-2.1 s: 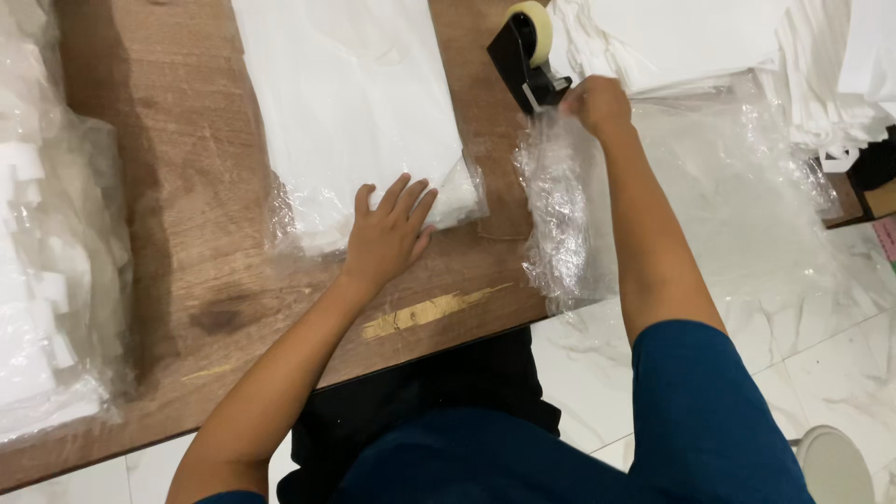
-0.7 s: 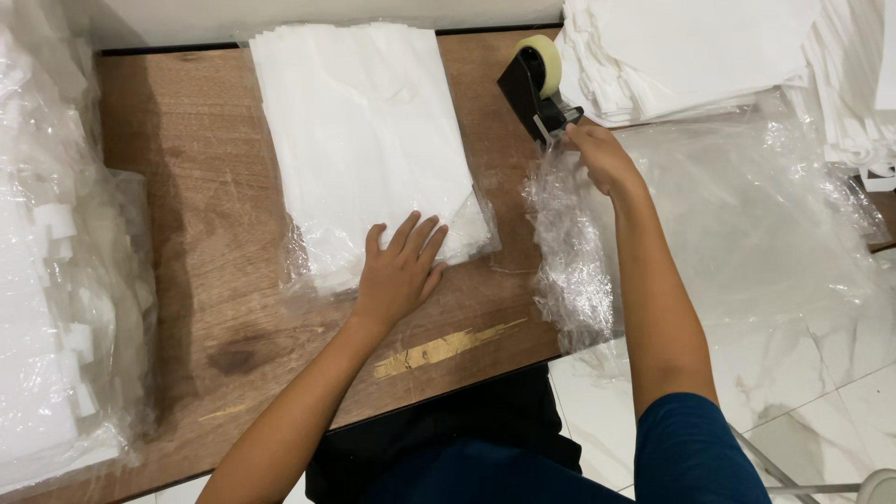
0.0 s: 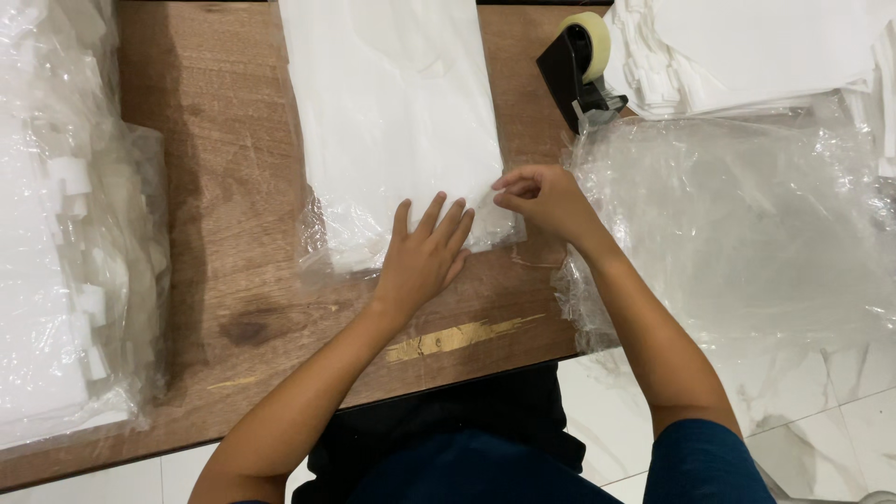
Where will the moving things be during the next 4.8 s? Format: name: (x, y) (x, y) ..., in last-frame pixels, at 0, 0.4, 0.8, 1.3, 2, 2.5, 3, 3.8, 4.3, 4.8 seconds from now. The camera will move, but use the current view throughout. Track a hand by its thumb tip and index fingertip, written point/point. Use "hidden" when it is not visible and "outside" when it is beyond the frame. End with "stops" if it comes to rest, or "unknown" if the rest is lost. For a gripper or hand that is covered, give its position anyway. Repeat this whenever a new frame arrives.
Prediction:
black tape dispenser with tape roll: (575, 73) (575, 73) (575, 73) (575, 73) (575, 73) (575, 73) (575, 73) (575, 73) (575, 73) (560, 93)
right hand: (494, 203)/(492, 189) (483, 200)/(495, 174) (489, 194)/(478, 192) (613, 99)/(604, 84) (618, 96)/(621, 94) (608, 99)/(619, 103) (620, 87)/(626, 96) (624, 96)/(624, 104) (617, 104)/(618, 111) (628, 110)/(624, 115)

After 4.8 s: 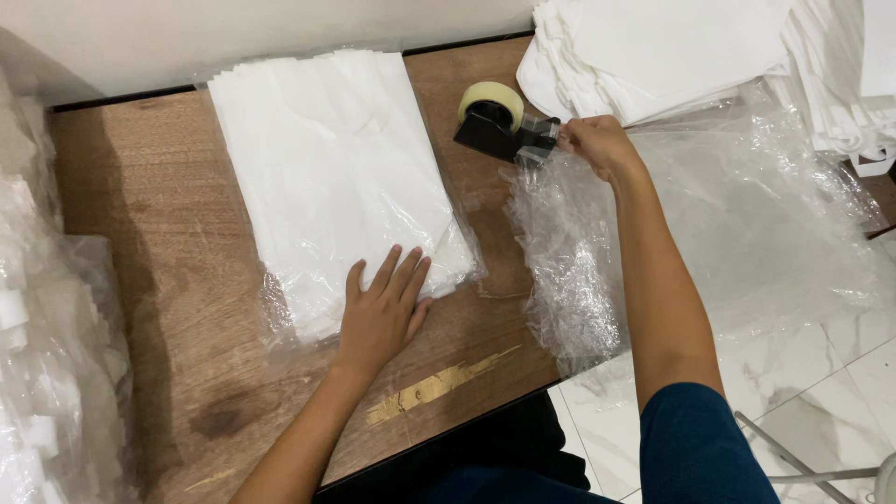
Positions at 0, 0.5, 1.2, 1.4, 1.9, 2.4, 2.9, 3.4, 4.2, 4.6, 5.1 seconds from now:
left hand: (430, 298)/(429, 259) (430, 299)/(429, 261) (430, 299)/(429, 260) (430, 300)/(429, 261) (432, 297)/(428, 259) (396, 306)/(396, 286) (384, 336)/(380, 296) (381, 329)/(381, 291) (387, 313)/(377, 275) (372, 343)/(365, 298) (320, 283)/(249, 246)
right hand: (565, 132)/(563, 137) (564, 125)/(559, 130) (561, 127)/(559, 133) (559, 129)/(554, 134) (610, 74)/(601, 87) (419, 288)/(435, 212) (392, 272)/(394, 265) (384, 276)/(386, 269) (387, 277)/(408, 253) (418, 288)/(419, 248) (401, 259)/(402, 205)

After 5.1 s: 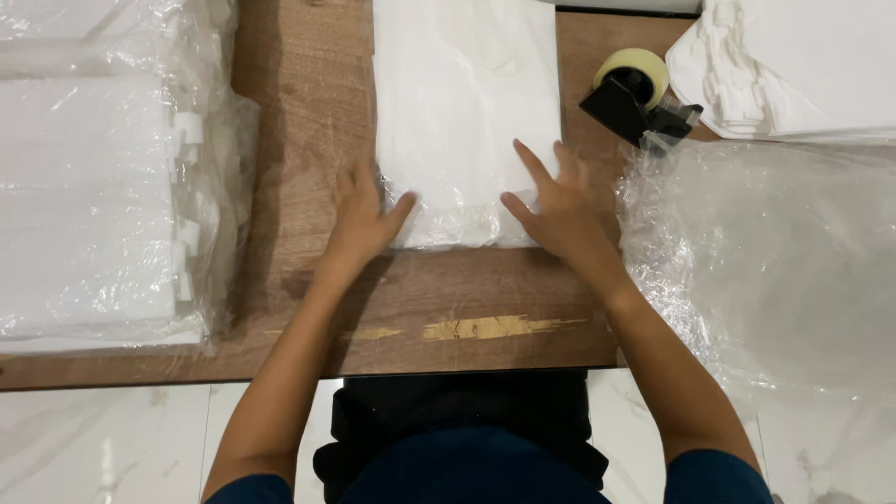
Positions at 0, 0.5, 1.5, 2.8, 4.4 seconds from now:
plastic-wrapped pack of white bags: (466, 115) (440, 181) (464, 205) outside hidden
left hand: (422, 195)/(370, 146) (485, 264)/(458, 248) (361, 167)/(335, 145) outside unknown
right hand: (502, 195)/(518, 144) (544, 190)/(525, 163) (573, 215)/(586, 213) outside (475, 173)/(472, 163)

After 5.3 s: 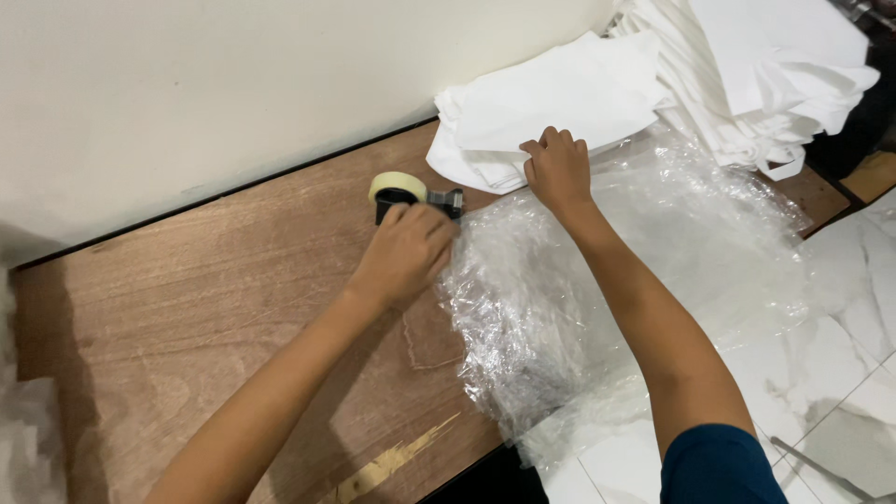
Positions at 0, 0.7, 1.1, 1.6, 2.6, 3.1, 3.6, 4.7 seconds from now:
white fabric tote bag: (553, 95) (533, 215) (465, 268) (303, 384) (294, 397) (274, 394) (304, 380) (308, 373)
white fabric tote bag: hidden (545, 116) (545, 116) (545, 116) (545, 116) (545, 116) (545, 116) (593, 113)
left hand: (444, 251)/(444, 237) (492, 289)/(509, 278) (351, 356)/(330, 308) (270, 473)/(227, 443) (356, 473)/(308, 416) (359, 474)/(313, 435) (349, 413)/(314, 381) (489, 189)/(505, 146)
right hand: (532, 161)/(524, 152) (605, 193)/(607, 172) (541, 207)/(536, 164) (385, 328)/(387, 282) (293, 282)/(275, 249) (299, 262)/(290, 235) (357, 358)/(339, 331) (556, 150)/(541, 144)

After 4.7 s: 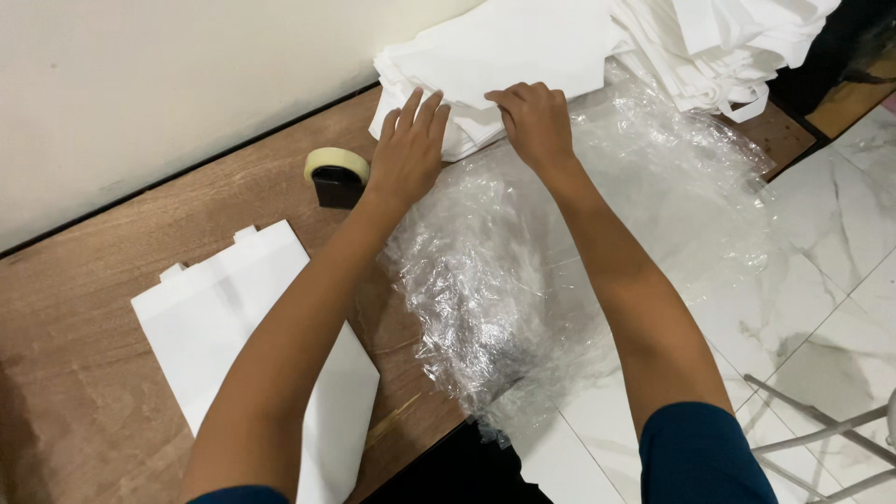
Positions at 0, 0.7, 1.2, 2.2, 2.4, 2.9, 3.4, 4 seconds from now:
white fabric tote bag: (511, 59) (380, 170) (199, 488) (153, 434) (168, 420) (181, 390) (243, 362) (194, 348)
white fabric tote bag: hidden (488, 71) (488, 71) (488, 71) (488, 71) (488, 71) (488, 71) (480, 125)
left hand: (435, 155)/(445, 106) (357, 105)/(363, 82) unknown
right hand: (504, 106)/(486, 100) (554, 124)/(566, 124) (358, 326)/(324, 313) (272, 374)/(255, 323) (262, 391)/(241, 356) (311, 482)/(281, 451) (487, 146)/(469, 98) (483, 129)/(477, 114)

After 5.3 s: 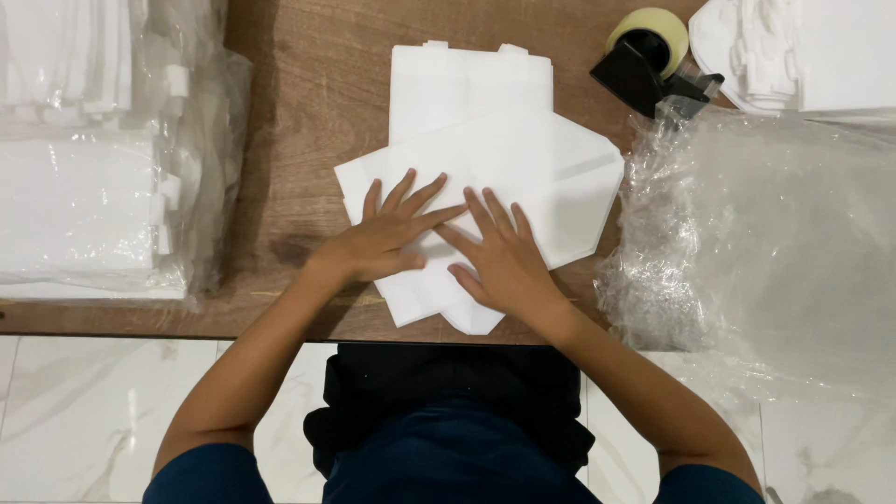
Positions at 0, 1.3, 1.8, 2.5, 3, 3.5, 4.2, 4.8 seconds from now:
white fabric tote bag: hidden hidden hidden hidden hidden (469, 136) (474, 168) (510, 151)
white fabric tote bag: (470, 98) (470, 98) (470, 98) hidden hidden (597, 78) (568, 110) (618, 100)
white fabric tote bag: (483, 210) (468, 213) (546, 137) (482, 188) (477, 191) (516, 152) (490, 174) (535, 148)
left hand: (431, 293)/(459, 211) (365, 284)/(368, 273) (385, 215)/(359, 160) (404, 248)/(371, 204) (430, 213)/(399, 215) (513, 303)/(484, 188) (447, 238)/(392, 189) (636, 270)/(673, 194)
right hand: (453, 270)/(442, 225) (615, 259)/(574, 251) (595, 257)/(606, 235) (506, 306)/(562, 270) (435, 333)/(452, 273) (527, 273)/(546, 250) (534, 233)/(563, 208) (820, 127)/(834, 81)

